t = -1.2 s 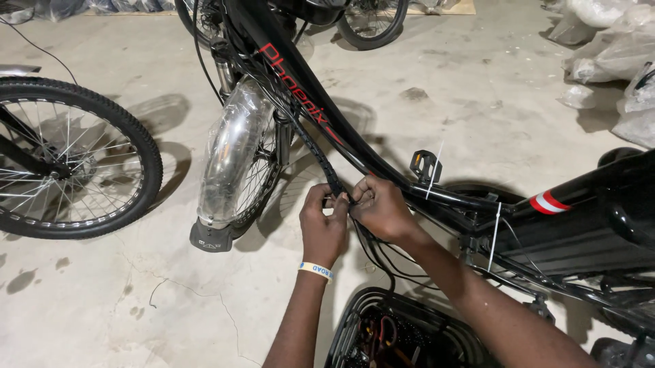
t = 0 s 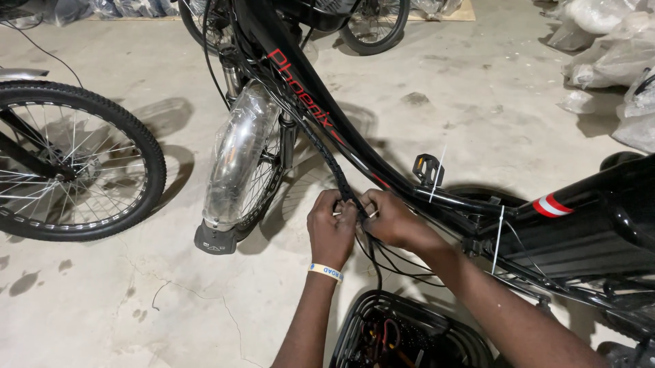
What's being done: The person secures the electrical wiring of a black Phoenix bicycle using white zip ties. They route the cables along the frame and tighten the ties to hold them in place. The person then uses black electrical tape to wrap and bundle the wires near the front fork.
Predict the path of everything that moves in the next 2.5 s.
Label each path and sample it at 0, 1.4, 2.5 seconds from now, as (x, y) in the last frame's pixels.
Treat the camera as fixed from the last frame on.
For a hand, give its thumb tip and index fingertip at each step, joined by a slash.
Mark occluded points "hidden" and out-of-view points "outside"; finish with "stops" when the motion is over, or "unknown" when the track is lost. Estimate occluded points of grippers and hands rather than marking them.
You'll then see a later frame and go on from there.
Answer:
right hand: (370, 219)/(360, 211) (363, 214)/(361, 205) (365, 231)/(362, 224)

